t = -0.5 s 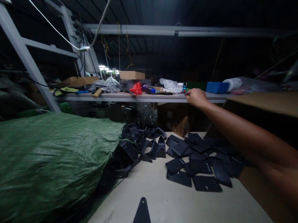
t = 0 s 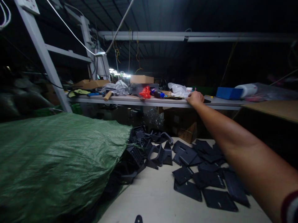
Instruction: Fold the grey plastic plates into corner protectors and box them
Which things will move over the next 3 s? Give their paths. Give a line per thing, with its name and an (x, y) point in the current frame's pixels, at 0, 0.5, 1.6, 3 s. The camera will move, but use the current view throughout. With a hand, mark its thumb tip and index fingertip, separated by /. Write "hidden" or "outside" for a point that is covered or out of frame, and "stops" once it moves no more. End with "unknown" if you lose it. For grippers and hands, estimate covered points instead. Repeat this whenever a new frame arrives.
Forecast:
right hand: (186, 99)/(189, 98) (176, 144)/(174, 140) outside outside

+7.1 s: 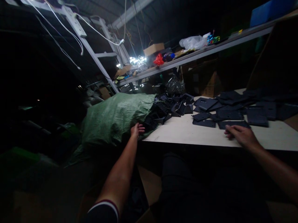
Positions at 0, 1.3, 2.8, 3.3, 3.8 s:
green woven sack: (116, 119) (120, 116) hidden (115, 107) (117, 109)

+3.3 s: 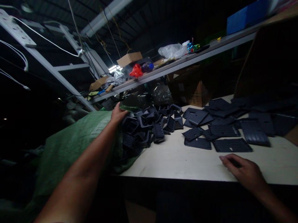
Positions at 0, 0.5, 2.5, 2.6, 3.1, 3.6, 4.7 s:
ribbed grey plastic bracket: hidden hidden (128, 119) (128, 125) (143, 165) (144, 190) (150, 187)
left hand: (129, 111)/(123, 102) (140, 133)/(142, 127) (124, 116)/(128, 115) (125, 123)/(132, 119) (137, 160)/(153, 149) (141, 174)/(155, 177) (147, 172)/(161, 178)

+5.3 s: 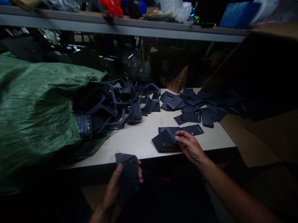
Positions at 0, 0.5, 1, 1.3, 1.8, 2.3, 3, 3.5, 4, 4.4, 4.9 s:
ribbed grey plastic bracket: (128, 178) (138, 176) (131, 178) (130, 171) (134, 164) (134, 159) (144, 157) (147, 163) (152, 168) (154, 169) (139, 157)
grey plastic cover plate: (165, 140) (170, 124) (164, 133) (163, 136) (150, 148) (142, 159) (153, 166) (154, 168) (161, 177) (165, 170) (148, 147)
left hand: (123, 163)/(139, 163) (135, 160)/(149, 164) (114, 161)/(139, 160) (106, 158)/(131, 151) (114, 150)/(133, 145) (123, 146)/(142, 143) (139, 149)/(154, 140) (139, 141)/(142, 147) (159, 157)/(150, 168) (152, 152)/(147, 164) (137, 150)/(138, 155)
right hand: (176, 135)/(176, 133) (184, 133)/(184, 132) (175, 137)/(175, 137) (170, 143)/(169, 139) (152, 158)/(151, 144) (142, 172)/(140, 153) (150, 152)/(145, 151) (151, 171)/(151, 165) (155, 169)/(157, 166) (162, 152)/(164, 160) (166, 138)/(165, 143)

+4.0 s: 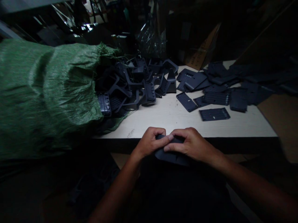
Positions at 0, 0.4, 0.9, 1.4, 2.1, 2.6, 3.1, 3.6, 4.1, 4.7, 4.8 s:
ribbed grey plastic bracket: (163, 146) (165, 146) (151, 134) (164, 130) (167, 141) (169, 146) (190, 146) (204, 152) (201, 151) (189, 151) (194, 154)
grey plastic cover plate: (172, 154) (176, 149) (159, 126) (164, 146) (172, 149) (176, 155) (195, 154) (210, 160) (211, 161) (199, 146) (204, 150)
left hand: (171, 136)/(161, 145) (164, 130)/(158, 141) (149, 128)/(150, 132) (149, 123)/(162, 125) (163, 132)/(166, 131) (163, 132)/(167, 133) (186, 136)/(189, 136) (201, 141)/(203, 140) (185, 137)/(187, 136) (189, 146)/(182, 151) (192, 152)/(185, 155)
right hand: (166, 147)/(169, 144) (175, 132)/(177, 140) (181, 118)/(179, 124) (168, 146)/(168, 149) (172, 149)/(165, 139) (183, 148)/(175, 151) (201, 152)/(186, 139) (209, 167)/(199, 142) (219, 151)/(210, 157) (234, 142)/(224, 142) (223, 154)/(210, 156)

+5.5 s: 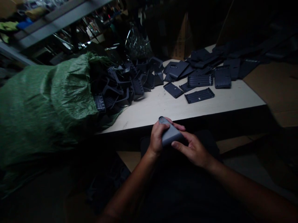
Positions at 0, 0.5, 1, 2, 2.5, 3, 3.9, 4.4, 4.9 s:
ribbed grey plastic bracket: (170, 133) (158, 134) (146, 144) hidden hidden hidden hidden hidden hidden
grey plastic cover plate: (173, 140) (164, 141) (153, 147) hidden hidden hidden hidden hidden hidden
ribbed grey plastic bracket: (138, 87) (138, 87) (138, 87) (138, 87) (138, 87) (138, 87) (130, 83) (139, 123) (151, 147)
left hand: (168, 125)/(171, 123) (154, 122)/(157, 122) (140, 131)/(145, 134) (103, 123)/(99, 122) (107, 116)/(107, 117) (116, 116)/(110, 115) (129, 79)/(127, 77) (137, 117)/(140, 109) (148, 134)/(165, 136)
right hand: (171, 142)/(168, 135) (169, 138)/(164, 133) (162, 136)/(160, 142) (188, 106)/(187, 109) stops

